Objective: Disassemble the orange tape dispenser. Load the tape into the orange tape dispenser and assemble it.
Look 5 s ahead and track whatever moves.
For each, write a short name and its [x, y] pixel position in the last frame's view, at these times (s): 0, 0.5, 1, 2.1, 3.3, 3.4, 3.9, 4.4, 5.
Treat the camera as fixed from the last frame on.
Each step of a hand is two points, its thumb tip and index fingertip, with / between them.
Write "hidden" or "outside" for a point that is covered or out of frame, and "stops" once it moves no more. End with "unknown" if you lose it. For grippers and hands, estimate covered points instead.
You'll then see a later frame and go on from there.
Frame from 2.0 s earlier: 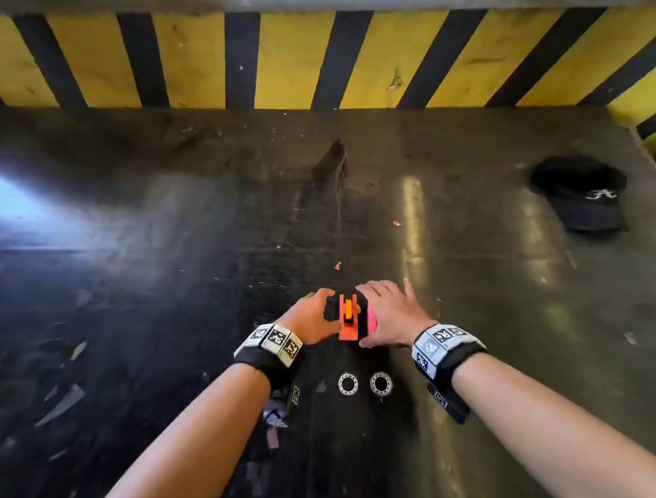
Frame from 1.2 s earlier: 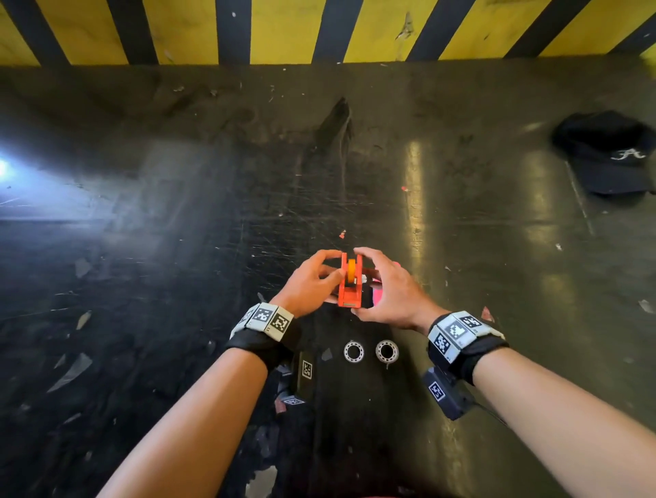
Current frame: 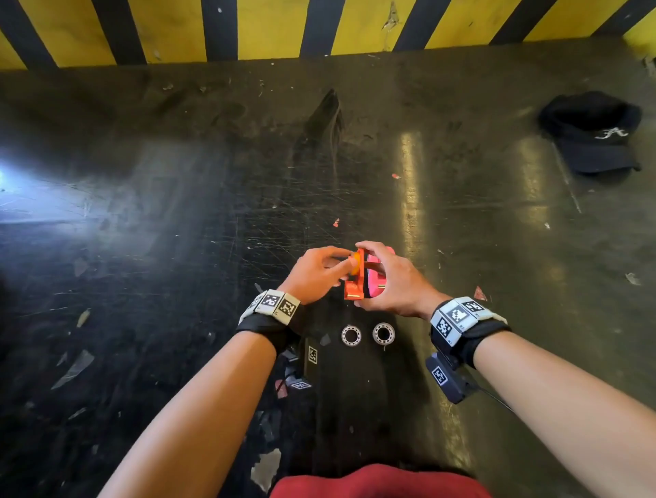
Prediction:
orange tape dispenser body: [358, 279] [372, 287] [379, 285] [370, 290] [368, 285] stops
orange dispenser side cover: [296, 298] [292, 303] [292, 303] hidden [306, 295] [325, 281] [350, 274] [350, 275] [352, 280]
yellow tape roll: [355, 263] [322, 327] hidden [323, 329] stops
clear tape roll: [351, 336] [351, 336] [353, 329] [358, 275] [364, 268] [363, 268] [367, 265] [363, 265] [362, 267]
left hand: [354, 261]/[351, 255] [330, 332]/[321, 312] [363, 327]/[342, 320] [353, 286]/[356, 263] [317, 292]/[305, 270] [331, 278]/[327, 258] [352, 267]/[348, 247] [354, 267]/[348, 245] [354, 274]/[354, 252]
right hand: [355, 306]/[356, 247] [369, 312]/[373, 257] [378, 310]/[384, 255] [371, 316]/[371, 258] [369, 308]/[370, 259] [369, 307]/[369, 259] [368, 308]/[371, 256] [366, 308]/[368, 255] [364, 312]/[363, 258]

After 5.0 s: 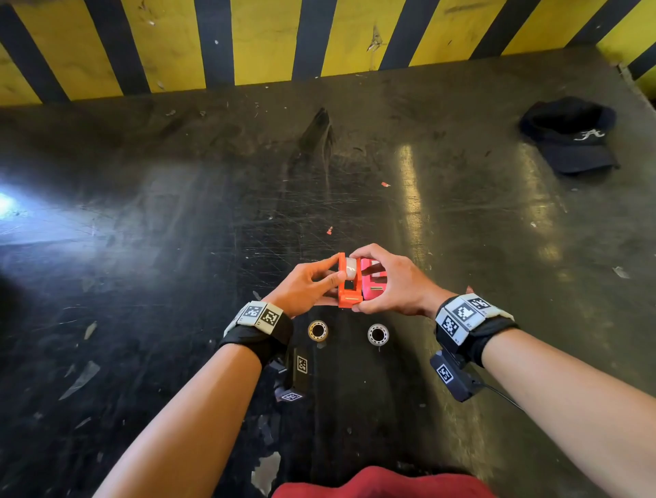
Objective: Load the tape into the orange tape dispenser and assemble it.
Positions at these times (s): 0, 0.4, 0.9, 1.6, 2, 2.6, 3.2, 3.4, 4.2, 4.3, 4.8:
left hand: [344, 275]/[344, 254] [348, 271]/[340, 247] [349, 262]/[350, 257] [350, 280]/[351, 280] [349, 294]/[349, 296] [350, 303]/[351, 301] [350, 302]/[356, 298] [353, 306]/[357, 302] [355, 300]/[348, 266] [354, 301]/[348, 261] [351, 310]/[347, 252]

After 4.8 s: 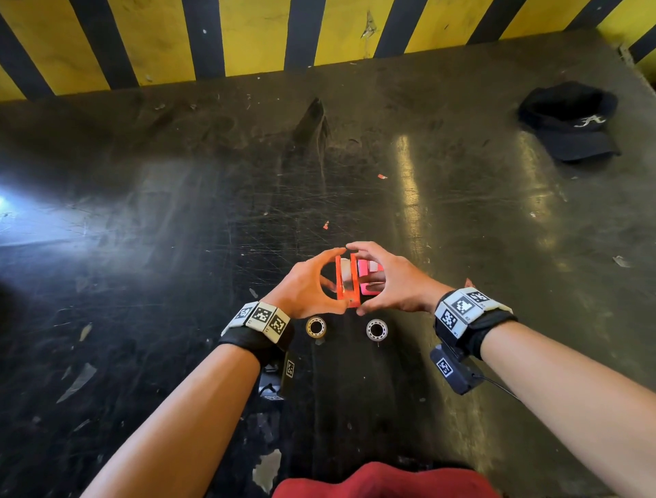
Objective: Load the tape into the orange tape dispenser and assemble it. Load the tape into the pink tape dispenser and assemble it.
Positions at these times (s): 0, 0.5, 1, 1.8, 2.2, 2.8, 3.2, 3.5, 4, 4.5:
orange tape dispenser body: [353, 284] [338, 265] [339, 271] stops
orange dispenser side cover: [339, 279] [329, 264] stops
clear tape roll: [345, 269] [335, 258] stops
thin clear tape roll: [373, 266] [373, 266] [372, 256] [361, 257] [345, 251] [341, 255] [345, 261] [349, 263] [350, 331] hidden
small clear tape spindle: hidden hidden hidden hidden hidden [348, 260] [354, 260] [357, 263] [377, 277] [383, 286]
left hand: [349, 307]/[344, 247] [336, 291]/[333, 241] [344, 274]/[336, 232] [360, 270]/[363, 246] [347, 266]/[342, 241] [343, 268]/[339, 245] [344, 275]/[345, 250] [349, 278]/[350, 254] [354, 339]/[350, 321] [375, 337]/[385, 315]
right hand: [359, 315]/[346, 249] [377, 301]/[372, 241] [373, 294]/[371, 236] [374, 306]/[369, 240] [377, 292]/[371, 237] [371, 254]/[368, 238] [351, 260]/[353, 261] [348, 264]/[353, 268] [377, 277]/[383, 283] [387, 284]/[389, 288]

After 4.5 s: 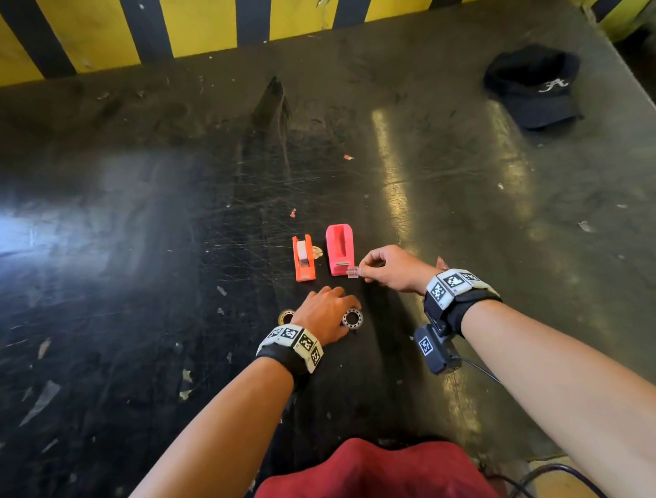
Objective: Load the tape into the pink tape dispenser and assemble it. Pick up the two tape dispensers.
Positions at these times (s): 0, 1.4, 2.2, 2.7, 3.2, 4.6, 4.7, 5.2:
clear tape roll: [352, 318] [329, 262] [319, 245] [325, 249] [326, 249] [330, 247] [330, 247] [336, 244]
pink tape dispenser: [340, 249] [340, 249] [341, 251] [327, 259] [327, 259] [329, 256] [330, 254] [336, 251]
small clear tape spindle: [354, 272] [339, 260] [313, 246] hidden hidden hidden hidden hidden
left hand: [349, 325]/[358, 302] [329, 277]/[329, 250] [318, 259]/[316, 235] [325, 266]/[322, 234] [327, 265]/[317, 234] [326, 286]/[333, 282] [314, 278]/[330, 280] [296, 278]/[290, 234]
right hand: [357, 270]/[359, 274] [336, 260]/[336, 264] [345, 282]/[338, 223] [333, 292]/[327, 223] [330, 293]/[329, 236] [329, 290]/[333, 237] [331, 288]/[335, 236] [344, 282]/[338, 235]

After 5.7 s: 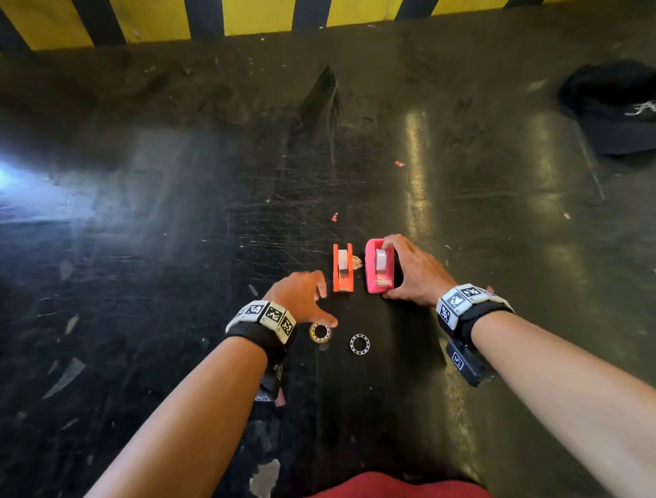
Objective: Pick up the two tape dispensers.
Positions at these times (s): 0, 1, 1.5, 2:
yellow tape roll: [320, 332] [312, 338] [278, 275] [278, 269]
thin clear tape roll: [360, 344] [361, 351] [313, 265] [304, 267]
left hand: [335, 324]/[323, 295] [315, 352]/[314, 327] [285, 284]/[280, 267] [285, 275]/[278, 259]
right hand: [386, 299]/[386, 250] [359, 366]/[354, 348] [319, 274]/[306, 264] [303, 269]/[300, 257]

